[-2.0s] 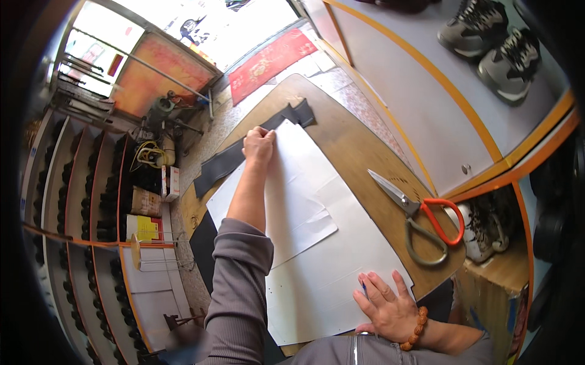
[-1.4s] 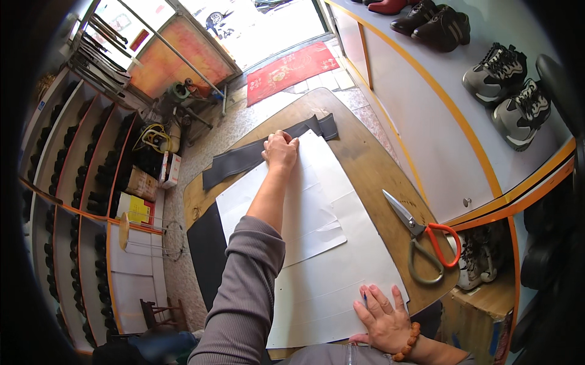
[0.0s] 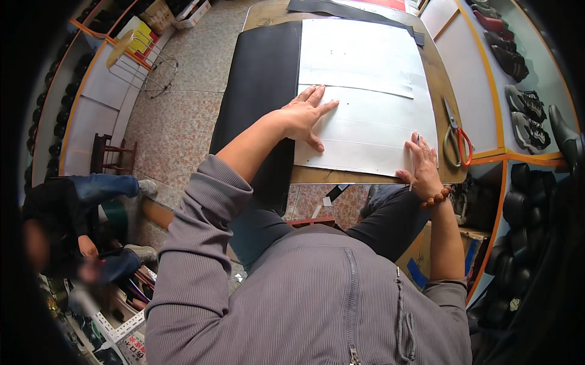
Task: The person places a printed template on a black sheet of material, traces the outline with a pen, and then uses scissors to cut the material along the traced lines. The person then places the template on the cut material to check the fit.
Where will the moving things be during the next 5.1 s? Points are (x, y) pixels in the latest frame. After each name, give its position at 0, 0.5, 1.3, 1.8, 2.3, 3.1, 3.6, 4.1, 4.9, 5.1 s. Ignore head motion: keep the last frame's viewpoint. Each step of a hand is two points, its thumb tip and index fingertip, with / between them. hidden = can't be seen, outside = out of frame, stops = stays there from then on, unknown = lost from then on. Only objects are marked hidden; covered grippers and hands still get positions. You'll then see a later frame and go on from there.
thin pen with blue tip: (418, 142) (388, 113) (374, 87) (373, 105) (368, 109) (382, 26) (319, 12) (317, 15) (342, 15) (352, 14)
right hand: (397, 173)/(408, 143) (365, 157)/(379, 112) (355, 112)/(367, 90) (354, 121)/(366, 94) (349, 126)/(360, 99) (376, 21)/(372, 19) (307, 16)/(307, 20) (306, 17)/(306, 21) (334, 20)/(336, 22) (343, 17)/(343, 22)

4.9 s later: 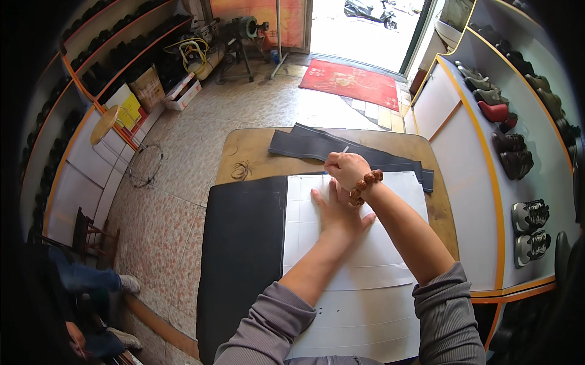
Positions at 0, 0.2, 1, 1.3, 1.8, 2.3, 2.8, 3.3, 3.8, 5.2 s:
thin pen with blue tip: (338, 158) (351, 156) (382, 149) (378, 152) (371, 156) (364, 162) (352, 163) (380, 159) (405, 164) (423, 166)
right hand: (328, 167)/(330, 167) (339, 164)/(339, 167) (374, 158)/(379, 151) (348, 169)/(353, 149) (365, 164)/(359, 150) (348, 163)/(346, 165) (337, 168)/(336, 167) (369, 163)/(368, 167) (392, 166)/(391, 168) (416, 164)/(414, 169)

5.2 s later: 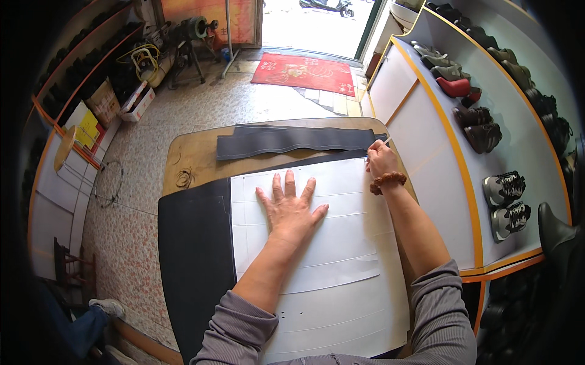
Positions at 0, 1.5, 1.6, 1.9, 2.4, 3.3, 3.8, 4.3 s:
thin pen with blue tip: (378, 149) (337, 156) (323, 156) (254, 157) (251, 157) (375, 146) (377, 153) (263, 156)
left hand: (325, 207)/(311, 181) (329, 206)/(314, 177) (327, 207)/(312, 178) (319, 193)/(307, 173) (318, 188)/(306, 175) (327, 206)/(312, 179) (327, 205)/(313, 179) (324, 198)/(315, 179)
right hand: (371, 148)/(369, 154) (320, 160)/(317, 161) (303, 161)/(302, 161) (239, 164)/(239, 166) (239, 167)/(241, 169) (366, 148)/(362, 153) (378, 149)/(374, 150) (245, 166)/(245, 168)

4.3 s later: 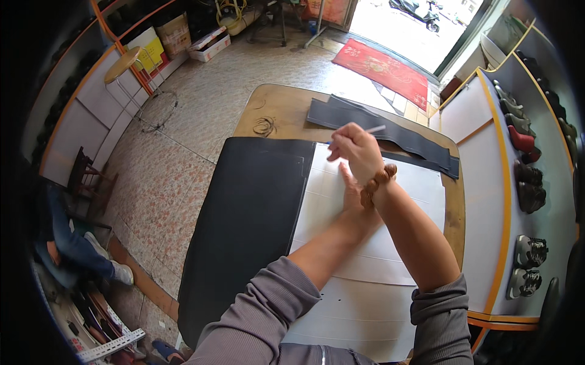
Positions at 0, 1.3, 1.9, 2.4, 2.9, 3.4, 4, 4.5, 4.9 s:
thin pen with blue tip: (358, 135) (336, 151) (329, 170) (328, 171) (337, 153) (337, 146) (319, 226) (409, 227) (397, 221)
left hand: (394, 196)/(391, 175) (397, 196)/(394, 171) (397, 204)/(395, 174) (396, 198)/(394, 171) (387, 180)/(390, 157) (387, 195)/(389, 171) (398, 202)/(394, 174) (398, 200)/(395, 173) (386, 196)/(380, 173)
right hand: (338, 137)/(334, 139) (321, 157)/(322, 160) (317, 178)/(315, 178) (319, 178)/(316, 176) (322, 166)/(318, 166) (325, 157)/(321, 154) (304, 240)/(295, 240) (393, 217)/(399, 195) (386, 226)/(395, 202)

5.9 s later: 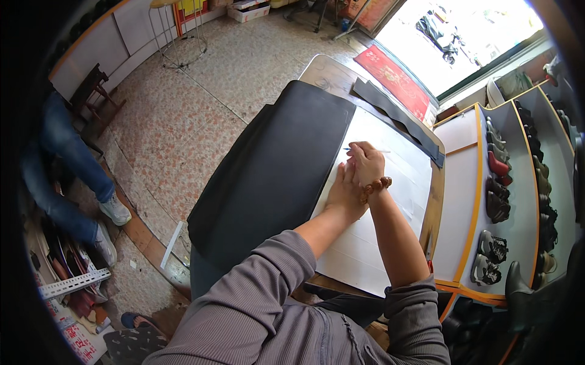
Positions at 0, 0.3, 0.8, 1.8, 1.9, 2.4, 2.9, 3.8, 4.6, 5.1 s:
thin pen with blue tip: (367, 150) (364, 148) (351, 166) (384, 205) (382, 203) (376, 197) (353, 177) (336, 207) (314, 252) (316, 241)
left hand: (367, 191)/(364, 168) (366, 192)/(365, 173) (366, 190)/(363, 173) (370, 195)/(366, 169) (369, 195)/(366, 170) (354, 241)/(354, 212) (353, 243)/(353, 211) (353, 239)/(354, 215) (352, 242)/(354, 215) (346, 239)/(349, 212)
right hand: (354, 144)/(350, 145) (351, 144)/(348, 145) (342, 166)/(340, 166) (375, 194)/(377, 182) (372, 195)/(376, 181) (367, 192)/(373, 180) (341, 173)/(336, 174) (324, 210)/(325, 210) (304, 252)/(303, 248) (313, 236)/(309, 231)

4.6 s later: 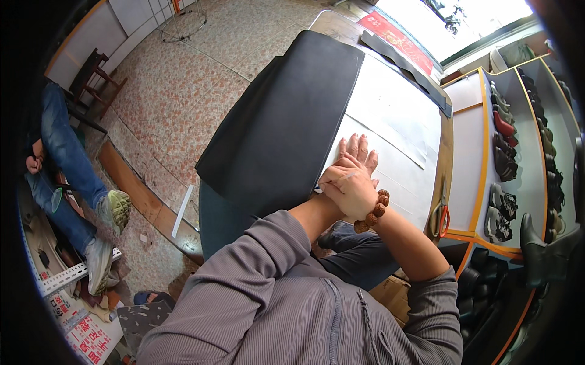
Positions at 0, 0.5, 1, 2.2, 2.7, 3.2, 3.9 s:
thin pen with blue tip: (336, 184) (336, 176) (331, 177) (352, 121) (374, 70) (437, 192) (427, 237)
left hand: (372, 178)/(372, 150) (364, 178)/(366, 150) (374, 179)/(376, 150) (377, 181)/(373, 156) (375, 181)/(373, 154) (373, 177)/(371, 149) (323, 140)/(322, 129)
right hand: (327, 184)/(324, 181) (333, 170)/(328, 167) (329, 173)/(325, 175) (343, 124)/(344, 127) (367, 67)/(367, 71) (430, 181)/(431, 175) (424, 229)/(425, 224)

